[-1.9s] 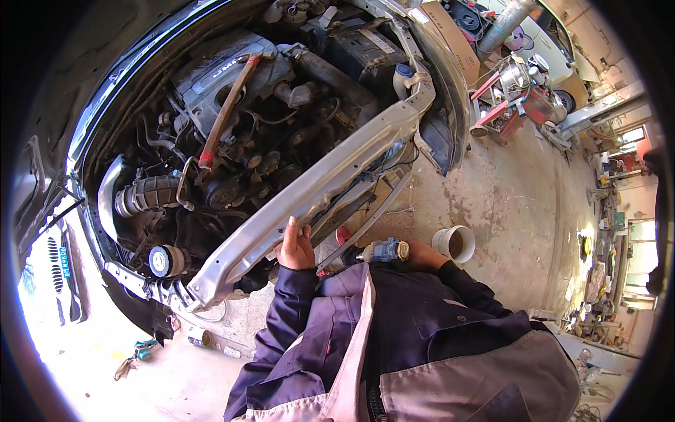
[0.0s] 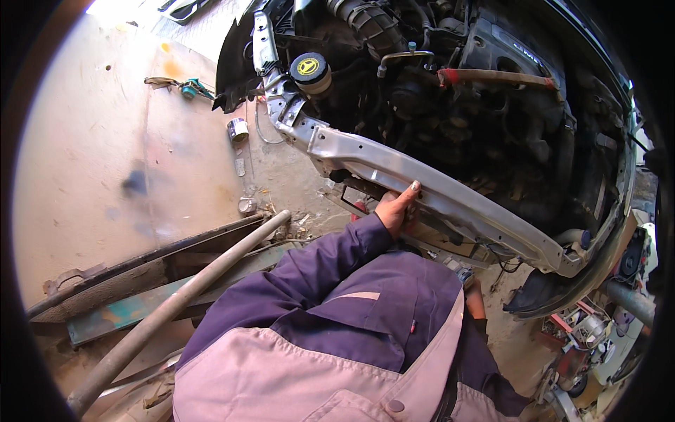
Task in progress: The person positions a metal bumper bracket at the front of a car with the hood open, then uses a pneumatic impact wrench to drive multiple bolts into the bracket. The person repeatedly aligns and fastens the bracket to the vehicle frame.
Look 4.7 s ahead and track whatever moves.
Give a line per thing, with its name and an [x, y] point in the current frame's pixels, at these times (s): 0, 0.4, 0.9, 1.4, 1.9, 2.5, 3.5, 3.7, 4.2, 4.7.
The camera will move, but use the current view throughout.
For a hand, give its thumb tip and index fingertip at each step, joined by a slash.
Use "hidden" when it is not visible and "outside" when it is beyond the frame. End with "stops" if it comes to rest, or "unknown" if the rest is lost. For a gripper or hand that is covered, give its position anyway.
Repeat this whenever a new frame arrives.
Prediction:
long silver metal bracket: [438, 192] [418, 187] [398, 180] [402, 177] [318, 166] stops
cordless impact wrench: [463, 275] [461, 279] [457, 277] [452, 274] [445, 270] [415, 246] [414, 190] [384, 147] [368, 110] [367, 113]
chrome socket: hidden hidden hidden hidden [419, 244] [378, 212] [371, 169] [351, 144] [348, 131] [348, 132]
small metal bolt: hidden hidden hidden hidden [369, 213] [361, 199] [354, 171] [337, 152] hidden hidden
left hand: [415, 182]/[413, 198] [422, 178]/[421, 197] [431, 180]/[420, 205] [427, 204]/[425, 213] [368, 210]/[374, 217] [355, 200]/[366, 189] [352, 174]/[358, 161] [335, 155]/[345, 140] [330, 144]/[343, 129] [332, 150]/[321, 146]
right hand: [452, 291]/[455, 276] [446, 296]/[449, 291] [439, 302]/[443, 297] [437, 299]/[441, 293] [430, 288]/[443, 273] [409, 264]/[409, 251] [390, 223]/[404, 187] [370, 183]/[378, 153] [372, 148]/[374, 126] [375, 144]/[372, 120]

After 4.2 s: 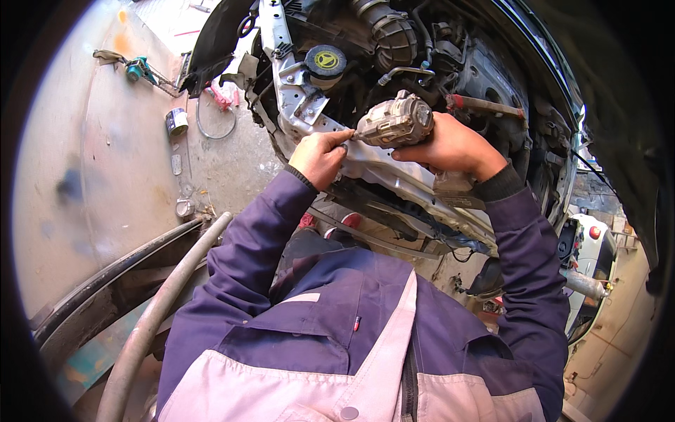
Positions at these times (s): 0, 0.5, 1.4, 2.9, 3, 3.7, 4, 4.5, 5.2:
long silver metal bracket: [413, 183] [413, 183] [413, 187] [423, 186] [424, 186] [411, 179] [439, 200] [437, 202] [381, 198]
cordless impact wrench: [397, 122] [395, 124] [397, 121] [397, 119] [394, 118] [461, 196] [464, 286] [431, 296] [393, 310]
chrome socket: [354, 136] [355, 137] [361, 136] [363, 137] [360, 138] [417, 176] [418, 154] hidden hidden
left hand: [340, 148]/[350, 133] [340, 154]/[323, 148] [349, 161]/[329, 153] [350, 163]/[345, 143] [351, 163]/[345, 143] [375, 190]/[377, 176] [402, 174]/[405, 164] [407, 137]/[379, 135] [391, 140]/[362, 132]
right hand: [401, 160]/[395, 137] [405, 157]/[396, 132] [413, 155]/[393, 125] [413, 149]/[397, 121] [411, 147]/[399, 121] [446, 224]/[453, 193] [443, 296]/[452, 278] [421, 308]/[426, 292] [381, 317]/[387, 307]

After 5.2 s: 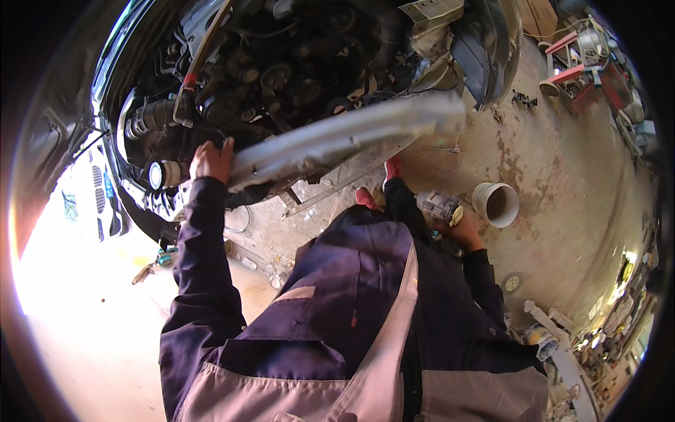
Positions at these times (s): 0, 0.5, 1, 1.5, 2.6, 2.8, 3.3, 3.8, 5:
long silver metal bracket: [322, 140] [313, 100] [292, 76] [302, 79] [307, 74] stops
cordless impact wrench: [440, 207] [454, 216] [462, 216] [463, 206] [457, 234] [455, 233] [452, 212] [474, 197] [507, 157]
chrome socket: hidden hidden hidden hidden hidden hidden hidden [455, 160] [463, 108]
left hand: [225, 138]/[218, 156] [209, 129]/[204, 142] [200, 132]/[198, 144] [200, 135]/[195, 151] [296, 129]/[291, 128] [296, 130]/[288, 128] [346, 132]/[349, 133] [446, 143]/[453, 156] [416, 78]/[435, 68]
right hand: [431, 226]/[434, 209] [444, 234]/[448, 216] [453, 230]/[457, 212] [454, 224]/[457, 206] [441, 241]/[447, 236] [441, 241]/[446, 233] [436, 225]/[439, 214] [456, 222]/[464, 194] [474, 170]/[476, 151]

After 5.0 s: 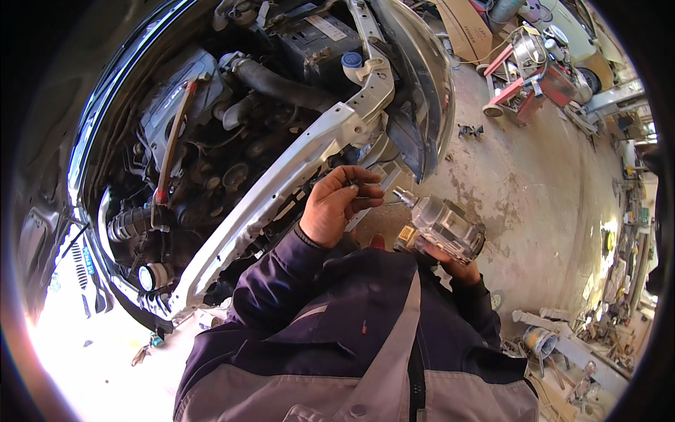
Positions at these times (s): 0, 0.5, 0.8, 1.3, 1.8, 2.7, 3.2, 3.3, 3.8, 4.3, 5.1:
long silver metal bracket: [264, 195] [264, 195] [264, 195] [264, 195] [264, 195] [268, 196] [274, 200] [274, 198] [276, 200] stops
cordless impact wrench: [447, 228] [428, 226] [427, 226] [430, 221] [430, 210] [438, 154] [440, 147] [437, 145] [425, 132] [415, 121] [388, 115]
chrome socket: [402, 195] [381, 192] [378, 192] [374, 198] [371, 200] [384, 149] [388, 144] [384, 143] [373, 134] [366, 126] [349, 115]
small metal bolt: [353, 185] [364, 182] [359, 183] [345, 187] [342, 183] [370, 149] [376, 144] [373, 143] [364, 135] [358, 128] [345, 115]
left hand: [355, 190]/[370, 175] [359, 181]/[374, 168] [354, 187]/[365, 166] [341, 187]/[354, 175] [338, 183]/[354, 173] [336, 150]/[317, 119] [345, 159]/[324, 129] [345, 157]/[324, 128] [346, 156]/[325, 126] [349, 155]/[328, 125] [350, 153]/[331, 126]
right hand: [419, 247]/[419, 229] [408, 246]/[398, 230] [403, 245]/[398, 228] [408, 245]/[403, 222] [419, 234]/[415, 208] [414, 181]/[410, 160] [418, 174]/[415, 154] [417, 172]/[414, 152] [410, 159]/[407, 142] [406, 148]/[402, 131] [397, 128]/[392, 103]

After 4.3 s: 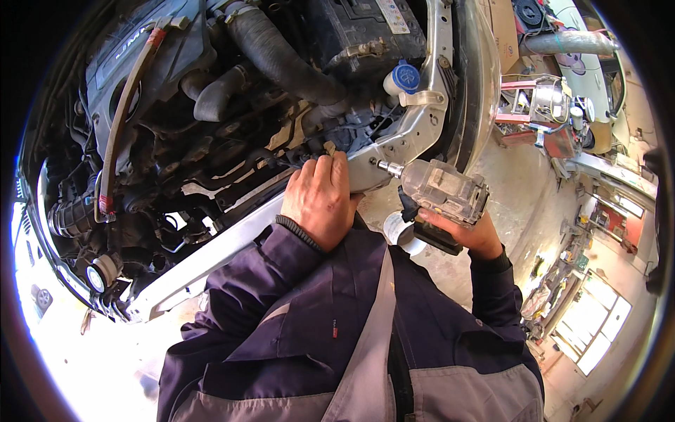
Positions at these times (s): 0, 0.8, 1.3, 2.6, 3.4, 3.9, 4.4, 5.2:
long silver metal bracket: [258, 225] [253, 226] [249, 227] [253, 228] [253, 225] [246, 221] [240, 220] [224, 220]
cordless impact wrench: [444, 190] [431, 194] [404, 192] [430, 156] [435, 148] [428, 131] [432, 117] outside
left hand: [356, 197]/[344, 154] [357, 192]/[346, 154] [356, 185]/[348, 156] [354, 177]/[351, 155] [354, 178]/[351, 155] [360, 177]/[347, 147] [304, 183]/[272, 191] [299, 169]/[270, 177]
right hand: [423, 218]/[424, 192] [433, 217]/[440, 181] [440, 177]/[442, 169] [450, 172]/[445, 141] [458, 165]/[443, 131] [449, 148]/[446, 122] [457, 143]/[453, 99] [394, 3]/outside

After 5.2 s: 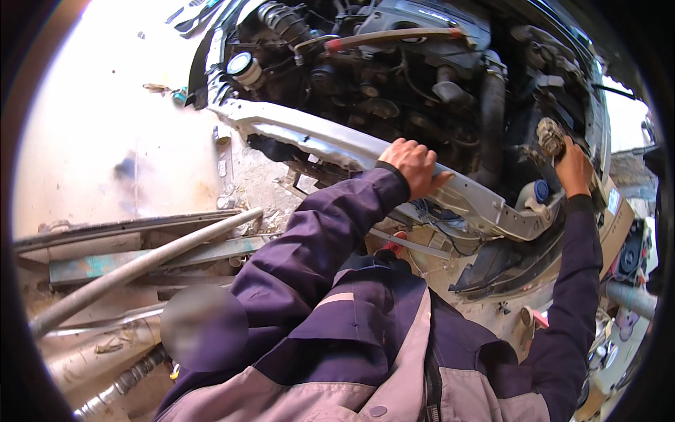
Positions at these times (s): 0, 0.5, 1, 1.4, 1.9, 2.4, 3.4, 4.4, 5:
long silver metal bracket: [364, 151] [357, 147] [366, 151] [368, 145] [358, 143] [358, 142] [360, 144] [399, 138] [408, 149]
left hand: [446, 175]/[423, 163] [453, 174]/[427, 166] [367, 125]/[345, 128] [365, 117]/[353, 125] [375, 122]/[359, 125] [368, 118]/[358, 124] [366, 129]/[362, 131] [362, 112]/[350, 106] [448, 190]/[467, 153]
right hand: [561, 155]/[565, 139] [553, 152]/[561, 135] [414, 134]/[421, 149] [399, 127]/[411, 142] [387, 126]/[402, 138] [385, 117]/[401, 130] [377, 122]/[393, 132] [437, 232]/[425, 234] [465, 210]/[454, 203]

